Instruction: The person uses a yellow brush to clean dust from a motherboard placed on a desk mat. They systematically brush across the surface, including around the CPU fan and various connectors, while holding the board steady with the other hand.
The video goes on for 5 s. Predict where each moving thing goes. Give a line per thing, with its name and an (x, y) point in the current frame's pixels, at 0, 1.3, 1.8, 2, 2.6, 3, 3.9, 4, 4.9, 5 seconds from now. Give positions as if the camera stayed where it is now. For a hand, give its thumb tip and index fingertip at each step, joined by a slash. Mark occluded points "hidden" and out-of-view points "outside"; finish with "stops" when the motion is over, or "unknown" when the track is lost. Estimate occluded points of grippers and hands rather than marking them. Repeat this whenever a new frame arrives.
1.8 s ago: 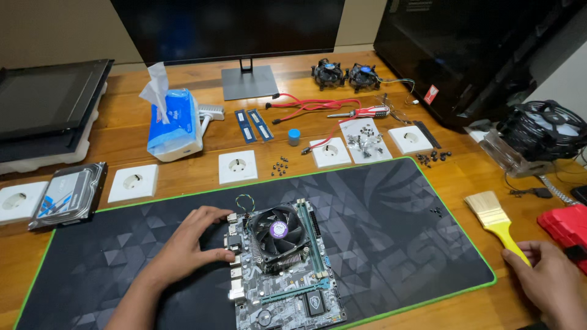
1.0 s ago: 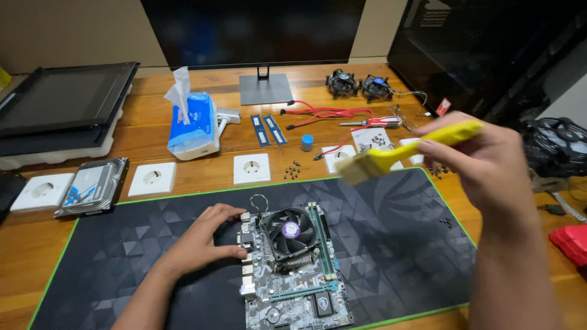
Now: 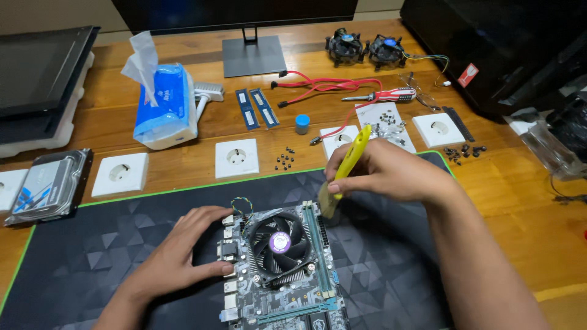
yellow-handled paintbrush: (344, 172) (334, 180) (329, 177) (334, 174) (339, 178) (332, 182) (371, 235) (372, 237) (359, 234) (369, 228)
right hand: (329, 191)/(330, 186) (321, 201)/(321, 200) (319, 194)/(320, 194) (323, 187)/(324, 188) (330, 193)/(325, 187) (326, 196)/(319, 196) (356, 248)/(354, 245) (356, 252)/(351, 247) (348, 248)/(344, 243) (357, 241)/(352, 237)

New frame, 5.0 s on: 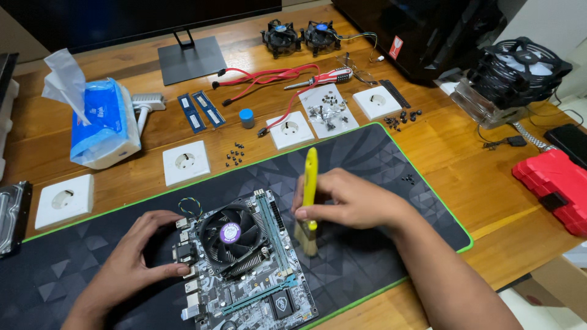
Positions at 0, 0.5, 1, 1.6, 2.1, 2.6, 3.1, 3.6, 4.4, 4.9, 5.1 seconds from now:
yellow-handled paintbrush: (308, 202) (295, 222) (301, 218) (300, 206) (295, 172) (281, 148) (227, 161) (242, 144) (323, 175) (321, 184) (318, 186)
left hand: (189, 268)/(184, 222) (187, 269)/(183, 223) (188, 267)/(183, 221) (187, 270)/(184, 219) (191, 270)/(186, 223) (192, 270)/(187, 223) (191, 268)/(186, 222) (186, 248)/(187, 214) (241, 196)/(264, 180) (245, 198)/(266, 179) (224, 199)/(241, 178)
right hand: (297, 216)/(296, 214) (283, 240)/(287, 234) (289, 235)/(288, 227) (286, 217)/(289, 216) (285, 180)/(282, 175) (276, 158)/(274, 151) (225, 180)/(220, 175) (236, 157)/(234, 151) (319, 185)/(313, 171) (318, 195)/(313, 181) (313, 196)/(310, 184)

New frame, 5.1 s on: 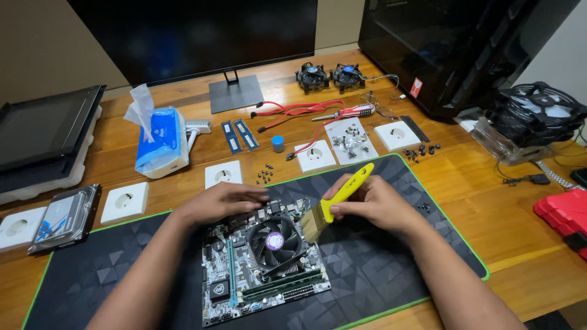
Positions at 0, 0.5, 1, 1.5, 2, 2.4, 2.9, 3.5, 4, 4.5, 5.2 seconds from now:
yellow-handled paintbrush: (336, 203) (331, 205) (334, 201) (333, 196) (333, 198) (334, 201) (328, 203) (332, 204) (329, 221) (331, 227) (333, 229)
left hand: (254, 209)/(269, 192) (211, 232)/(229, 223) (213, 232)/(227, 225) (214, 232)/(227, 225) (214, 236)/(230, 225) stops
right hand: (331, 211)/(328, 200) (322, 210)/(324, 208) (329, 207)/(327, 203) (326, 202)/(325, 196) (327, 198)/(329, 199) (327, 204)/(330, 201) (321, 205)/(321, 205) (324, 207)/(327, 209) (320, 229)/(326, 226) (322, 240)/(330, 233) (325, 238)/(327, 240)

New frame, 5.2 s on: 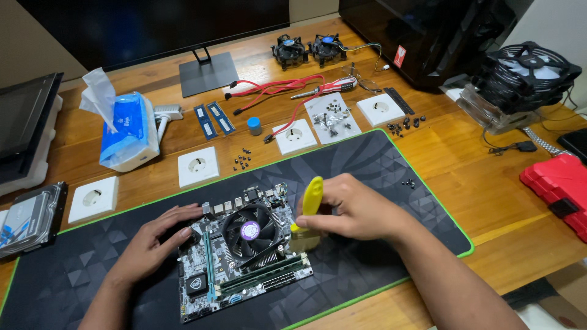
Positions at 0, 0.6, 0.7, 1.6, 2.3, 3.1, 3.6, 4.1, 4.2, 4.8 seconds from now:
yellow-handled paintbrush: (307, 215) (310, 190) (312, 195) (316, 227) (317, 216) (307, 205) (273, 203) (205, 217) (170, 217) (148, 206)
left hand: (190, 231)/(204, 215) (189, 232)/(205, 215) (190, 231)/(205, 215) (189, 231)/(205, 214) (190, 233)/(205, 216) (218, 300)/(211, 207) (242, 261)/(238, 210) (204, 221)/(198, 227) (162, 215)/(171, 219) (149, 200)/(153, 194)
right hand: (297, 226)/(301, 227) (300, 188)/(306, 193) (298, 200)/(307, 198) (303, 240)/(322, 225) (302, 227)/(318, 218) (296, 220)/(295, 211) (270, 220)/(277, 211) (230, 230)/(223, 220) (236, 224)/(230, 211) (270, 198)/(265, 194)

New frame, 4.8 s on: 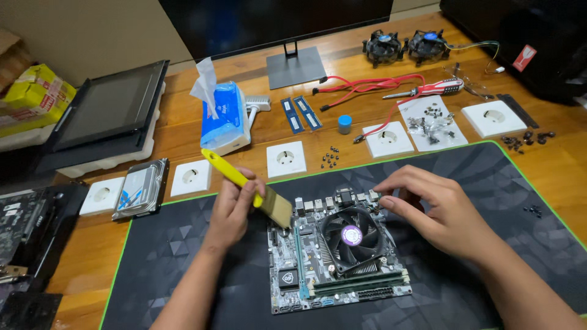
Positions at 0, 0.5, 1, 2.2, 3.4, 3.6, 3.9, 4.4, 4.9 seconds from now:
yellow-handled paintbrush: (249, 190) (252, 187) (273, 200) (257, 187) (260, 187) (254, 183) (258, 185) (252, 189) (247, 185)
left hand: (252, 185)/(254, 179) (253, 185)/(247, 180) (281, 204)/(277, 198) (258, 175)/(250, 189) (262, 178)/(251, 189) (257, 174)/(251, 184) (263, 180)/(251, 188) (250, 188)/(249, 188) (247, 183)/(245, 183)
right hand: (386, 201)/(377, 196) (382, 205)/(376, 199) (384, 206)/(376, 201) (373, 293)/(349, 201) (365, 293)/(344, 195) stops

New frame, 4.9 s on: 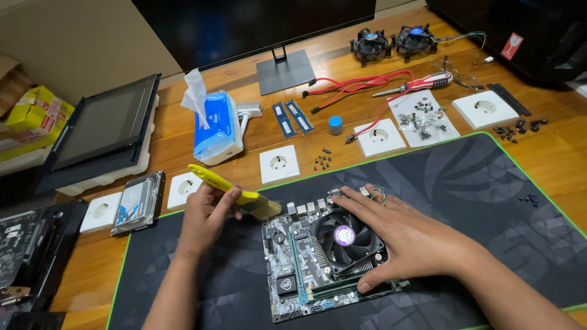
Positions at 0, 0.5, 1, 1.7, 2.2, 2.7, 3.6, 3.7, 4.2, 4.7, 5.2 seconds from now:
yellow-handled paintbrush: (238, 193) (257, 199) (245, 206) (256, 215) (249, 204) (262, 206) (284, 210) (285, 210) (278, 208) (263, 216) (269, 228)
left hand: (238, 192)/(236, 192) (263, 202)/(255, 200) (245, 201)/(245, 195) (260, 218)/(261, 210) (255, 206)/(255, 202) (264, 208)/(262, 201) (288, 217)/(277, 206) (289, 216)/(279, 211) (280, 213)/(271, 195) (267, 216)/(273, 217) (269, 227)/(272, 233)

